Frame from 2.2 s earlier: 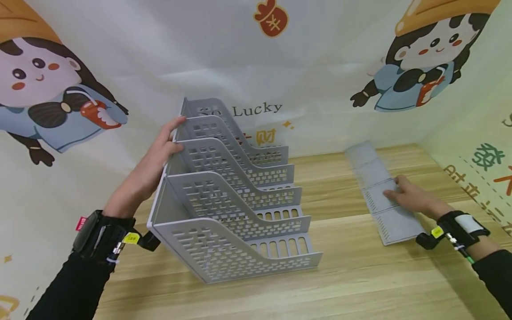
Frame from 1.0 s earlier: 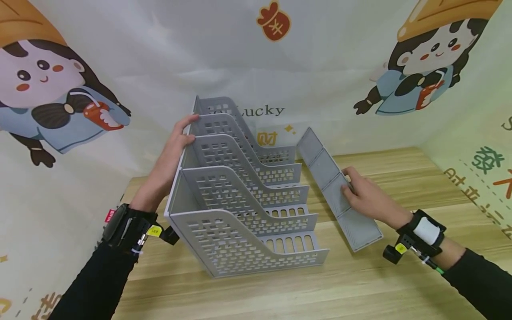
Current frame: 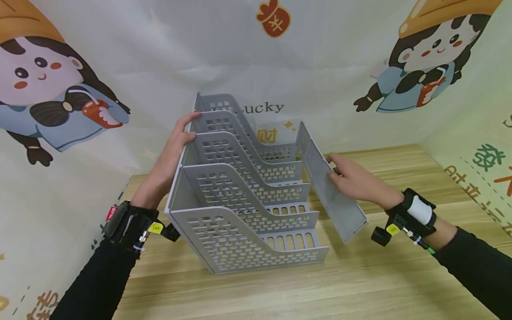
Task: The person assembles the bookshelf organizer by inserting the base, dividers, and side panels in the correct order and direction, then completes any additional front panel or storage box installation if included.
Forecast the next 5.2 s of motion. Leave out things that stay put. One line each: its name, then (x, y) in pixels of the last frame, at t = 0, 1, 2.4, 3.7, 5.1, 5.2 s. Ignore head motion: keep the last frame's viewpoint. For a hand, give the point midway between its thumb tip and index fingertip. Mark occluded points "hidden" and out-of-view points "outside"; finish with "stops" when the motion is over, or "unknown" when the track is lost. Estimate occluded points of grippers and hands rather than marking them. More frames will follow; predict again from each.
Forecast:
long gray front panel: (327, 180) (322, 180) (318, 181) (315, 182) stops
right hand: (313, 167) (308, 164) (306, 168) (303, 169) (303, 174) (303, 174)

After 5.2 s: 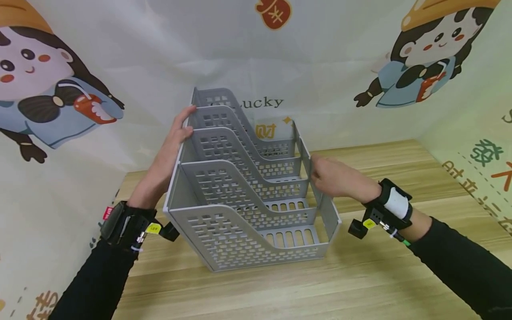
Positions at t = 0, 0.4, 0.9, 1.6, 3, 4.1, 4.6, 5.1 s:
gray slotted file organizer: (242, 188) (241, 188) (242, 187) (242, 188) (241, 187) (243, 187) (240, 188) (255, 198)
long gray front panel: (313, 178) (314, 178) (315, 179) (314, 178) (312, 178) (311, 192) (312, 194) (326, 240)
right hand: (303, 171) (303, 171) (304, 171) (302, 169) (302, 172) (297, 174) (296, 180) unknown

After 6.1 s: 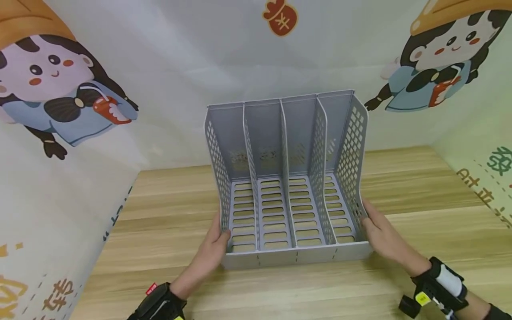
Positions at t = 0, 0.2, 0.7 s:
gray slotted file organizer: (288, 183) (288, 171) (285, 158)
long gray front panel: (298, 256) (294, 237) (292, 219)
left hand: (224, 206) (223, 195) (226, 181)
right hand: (347, 198) (340, 187) (336, 173)

